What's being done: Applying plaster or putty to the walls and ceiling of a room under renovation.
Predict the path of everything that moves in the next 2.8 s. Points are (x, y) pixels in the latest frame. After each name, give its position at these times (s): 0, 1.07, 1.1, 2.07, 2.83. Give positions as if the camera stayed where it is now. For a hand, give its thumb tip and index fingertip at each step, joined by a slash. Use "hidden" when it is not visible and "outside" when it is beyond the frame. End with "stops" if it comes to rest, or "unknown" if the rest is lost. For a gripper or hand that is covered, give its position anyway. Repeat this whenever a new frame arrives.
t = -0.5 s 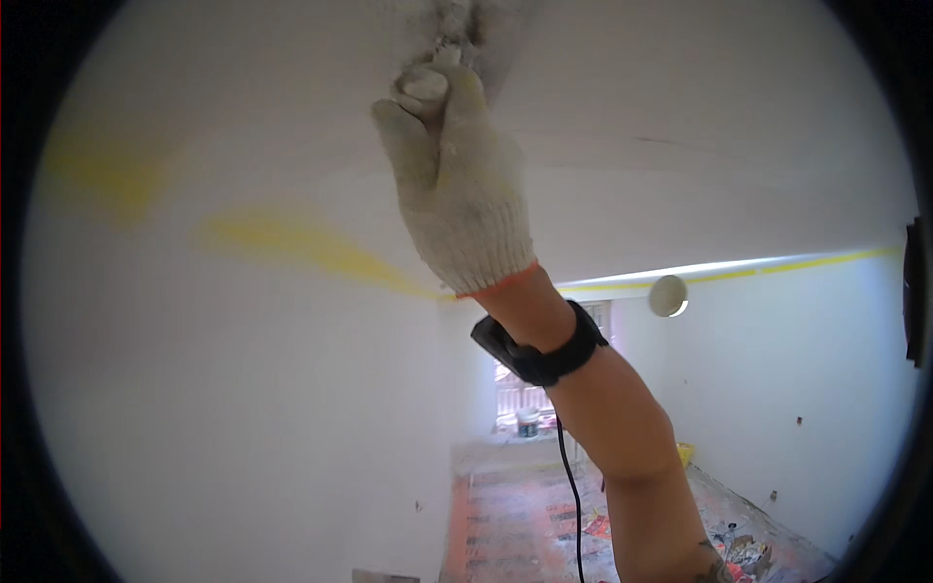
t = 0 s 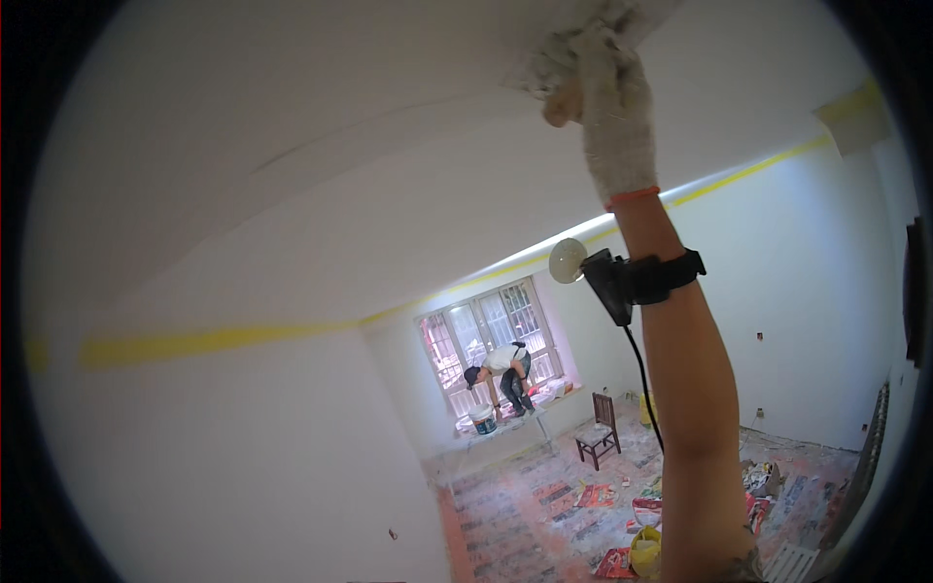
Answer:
rectangular steel plastering trowel: (590, 41) (338, 65) (299, 80) (273, 452) outside
right hand: (578, 52)/(573, 53) (346, 113)/(356, 100) (308, 128)/(317, 114) (281, 484)/(274, 471) outside

